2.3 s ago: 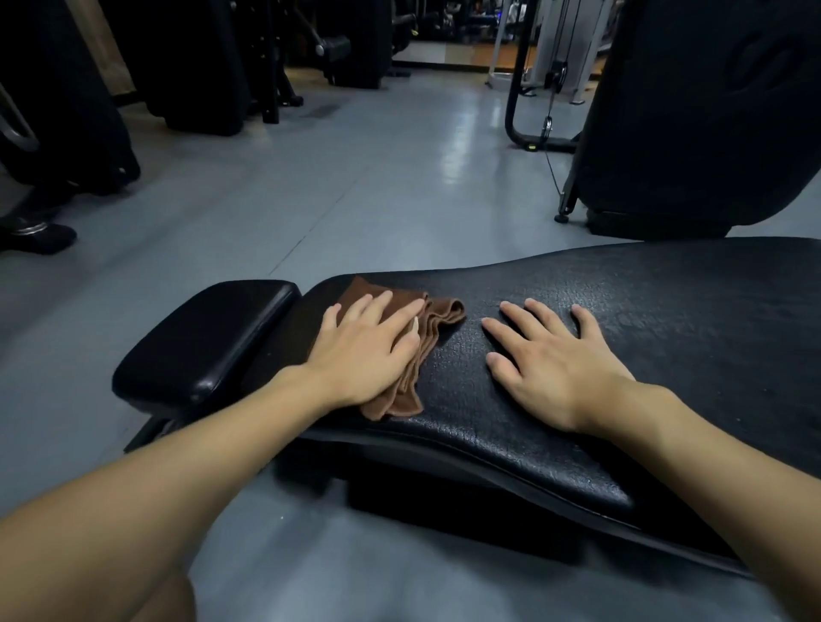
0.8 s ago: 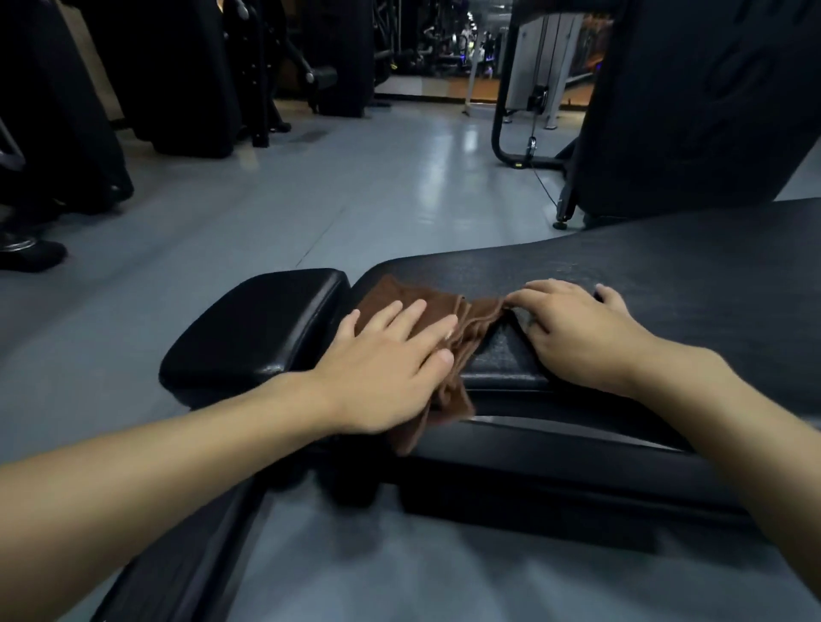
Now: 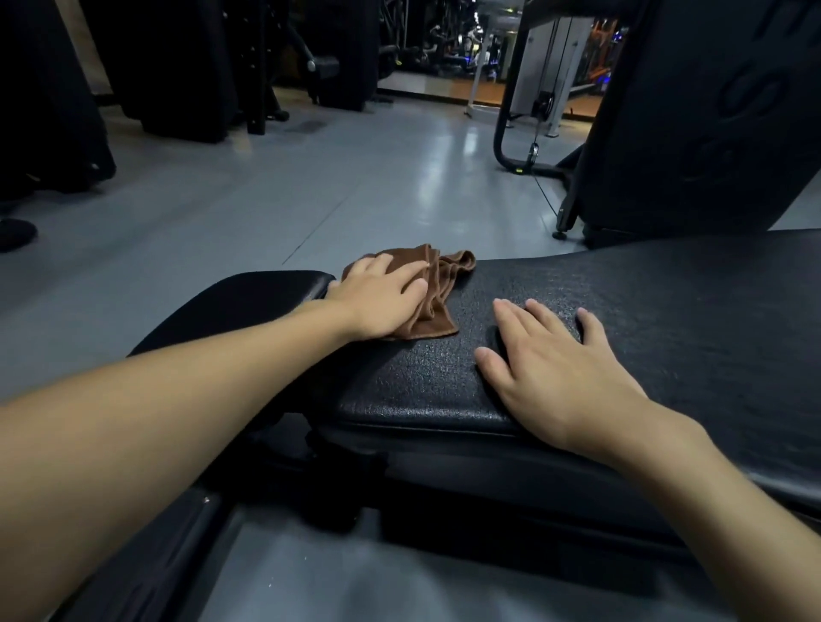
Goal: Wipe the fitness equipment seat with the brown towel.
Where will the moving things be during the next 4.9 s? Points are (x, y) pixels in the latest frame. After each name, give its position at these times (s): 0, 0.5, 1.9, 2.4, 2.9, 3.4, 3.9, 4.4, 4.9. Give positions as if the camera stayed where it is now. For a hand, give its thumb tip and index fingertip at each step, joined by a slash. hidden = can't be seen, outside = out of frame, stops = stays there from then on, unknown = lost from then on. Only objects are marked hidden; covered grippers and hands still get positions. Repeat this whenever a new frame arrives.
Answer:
brown towel: (413, 290) (382, 360) (682, 274) outside outside (617, 296) (380, 318) (400, 341) (686, 328)
left hand: (420, 280)/(423, 262) (391, 337)/(406, 305) (675, 303)/(644, 285) (793, 363)/(728, 299) (725, 352)/(690, 301) (464, 350)/(462, 306) (342, 383)/(325, 287) (353, 411)/(335, 291) (605, 388)/(564, 326)
right hand: (481, 340)/(496, 296) (482, 343)/(486, 296) (665, 242)/(658, 232) outside outside (568, 284)/(581, 247) (342, 327)/(339, 283) (359, 341)/(352, 296) (651, 320)/(626, 278)

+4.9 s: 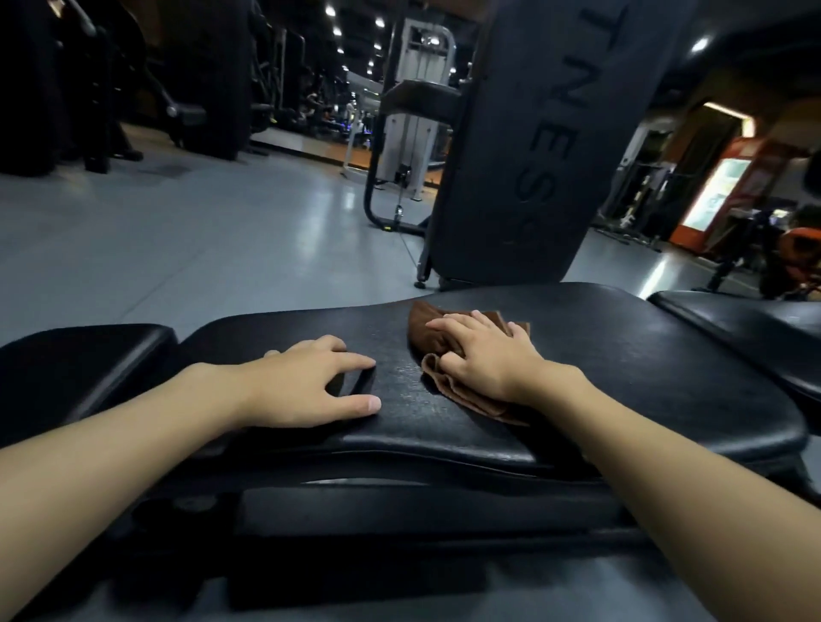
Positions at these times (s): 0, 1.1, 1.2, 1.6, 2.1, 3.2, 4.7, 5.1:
brown towel: (464, 355) (574, 386) (506, 384) (234, 414) (318, 416) (528, 420) (221, 451) (221, 456)
left hand: (382, 402)/(378, 361) (327, 408)/(361, 383) (298, 409)/(333, 383) (114, 392)/(160, 378) (207, 379)/(249, 367) (395, 386)/(426, 377) (265, 481)/(264, 394) (195, 526)/(247, 404)
right hand: (440, 351)/(427, 320) (524, 366)/(540, 330) (460, 369)/(475, 331) (170, 418)/(195, 365) (295, 447)/(301, 396) (504, 419)/(499, 393) (398, 385)/(394, 388) (387, 385)/(398, 384)

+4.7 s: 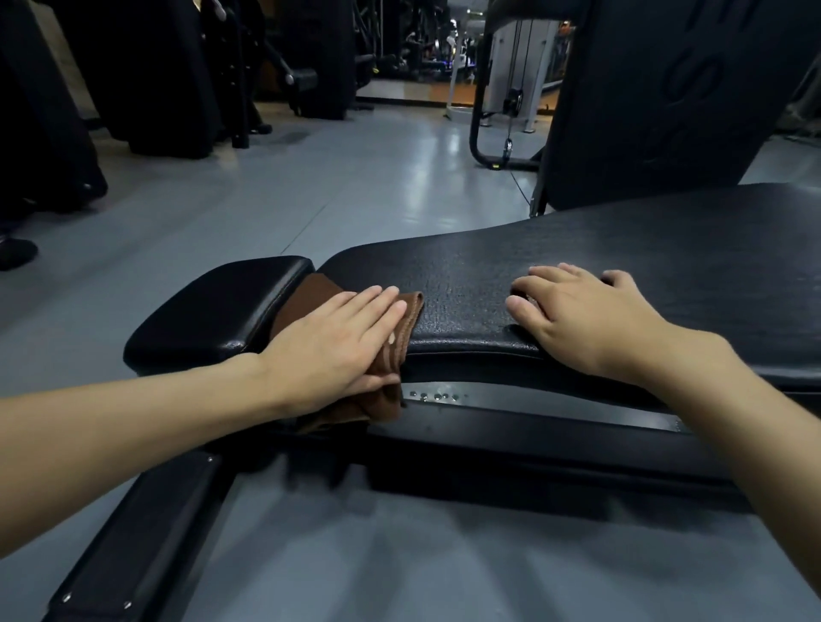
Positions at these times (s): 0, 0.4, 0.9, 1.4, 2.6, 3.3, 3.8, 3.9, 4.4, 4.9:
brown towel: (357, 349) (357, 353) (495, 347) (422, 344) (606, 355) (819, 376) outside outside outside outside
left hand: (393, 375)/(388, 305) (342, 405)/(375, 311) (469, 388)/(500, 303) (413, 384)/(428, 305) (511, 310)/(532, 295) (640, 276)/(653, 278) (720, 295)/(716, 306) (723, 296)/(719, 307) outside outside
right hand: (515, 291)/(509, 302) (502, 296)/(514, 298) (538, 279)/(526, 286) (593, 287)/(578, 287) (570, 373)/(549, 319) (778, 373)/(752, 333) outside outside outside outside

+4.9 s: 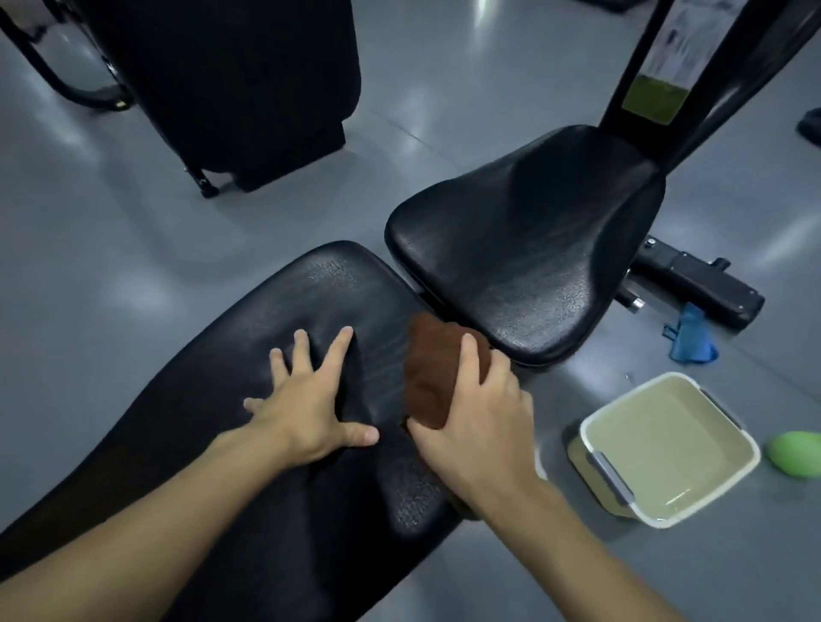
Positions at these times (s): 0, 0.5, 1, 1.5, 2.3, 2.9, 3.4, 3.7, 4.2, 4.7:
brown towel: (446, 385) (360, 354) (434, 369) (429, 371) (367, 293) (318, 271) (247, 326) (199, 376) (150, 426) (68, 518)
left hand: (379, 439)/(349, 326) (337, 382)/(308, 300) (356, 402)/(305, 296) (357, 407)/(309, 298) (295, 380)/(266, 280) (252, 374)/(205, 308) (167, 442)/(128, 394) (141, 469)/(100, 427) (49, 568)/(8, 499) outside
right hand: (408, 414)/(471, 342) (292, 330)/(309, 280) (437, 380)/(471, 357) (410, 375)/(465, 352) (346, 307)/(386, 260) (286, 268)/(316, 243) (204, 306)/(247, 301) (132, 371)/(191, 354) (84, 419)/(144, 405) (10, 506)/(77, 484)

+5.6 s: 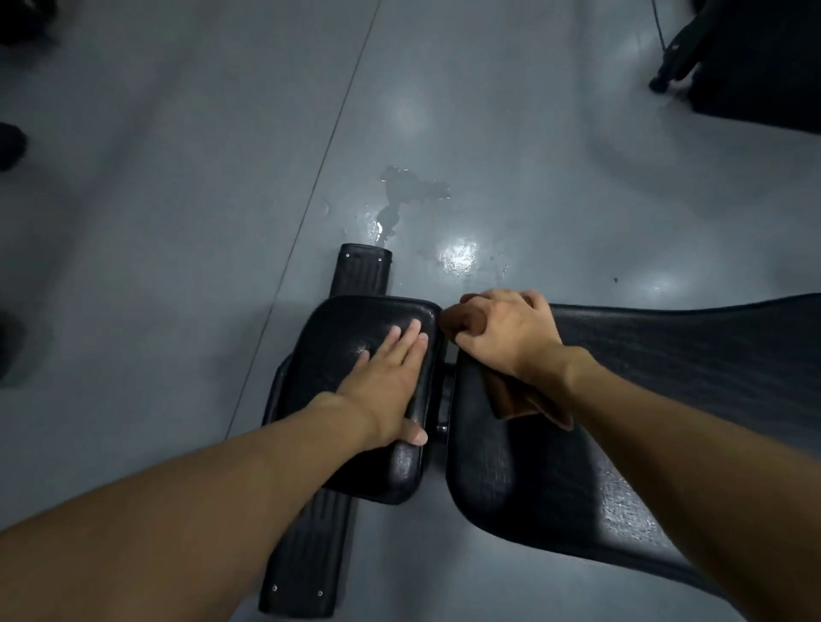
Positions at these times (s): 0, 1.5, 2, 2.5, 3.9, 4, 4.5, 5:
brown towel: (500, 362) (397, 588) (372, 478) (389, 420) (346, 458) (355, 433) (371, 331) (322, 463)
left hand: (426, 437)/(422, 328) (369, 432)/(401, 398) (304, 401)/(337, 375) (314, 400)/(334, 367) (287, 486)/(306, 373) (291, 482)/(306, 372) (293, 481)/(298, 374) (289, 487)/(284, 368)
right hand: (454, 329)/(456, 315) (412, 588)/(385, 532) (399, 450)/(422, 404) (383, 396)/(405, 346) (322, 471)/(334, 413) (329, 431)/(339, 380) (348, 332)/(349, 300) (288, 491)/(303, 424)

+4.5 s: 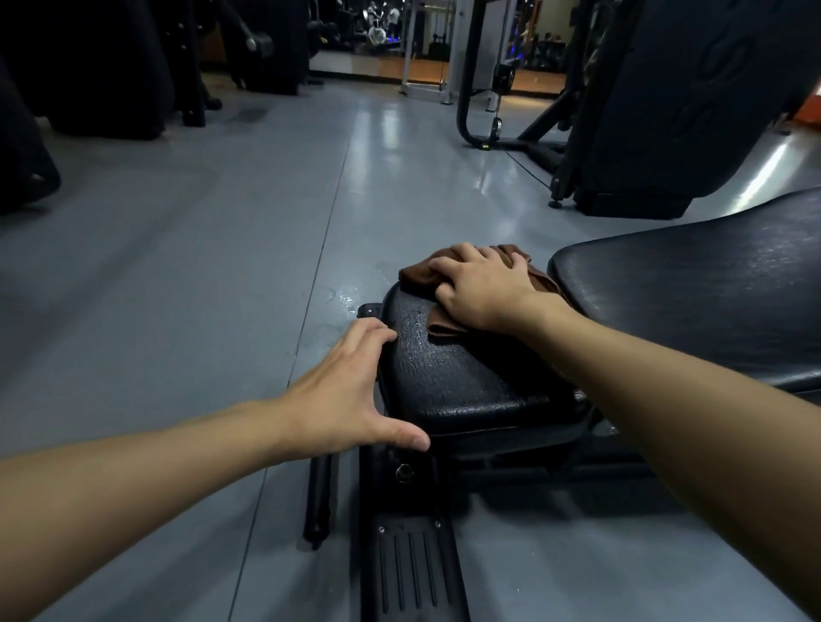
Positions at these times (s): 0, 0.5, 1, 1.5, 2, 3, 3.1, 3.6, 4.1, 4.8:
brown towel: (459, 287) (488, 362) (459, 288) (476, 365) (503, 390) (498, 296) (508, 285) (483, 301) (491, 334) (526, 357)
left hand: (433, 444)/(402, 325) (436, 444)/(391, 311) (434, 440)/(392, 340) (437, 443)/(356, 314) (438, 444)/(374, 311) (434, 441)/(394, 323) (433, 441)/(394, 321) (437, 441)/(390, 326) (435, 442)/(384, 339) (444, 448)/(413, 331)
right hand: (440, 286)/(427, 268) (458, 406)/(438, 348) (399, 278)/(395, 270) (432, 390)/(403, 357) (449, 355)/(489, 308) (451, 288)/(450, 266) (457, 274)/(463, 258) (442, 297)/(441, 273) (451, 337)/(442, 302) (513, 360)/(523, 320)

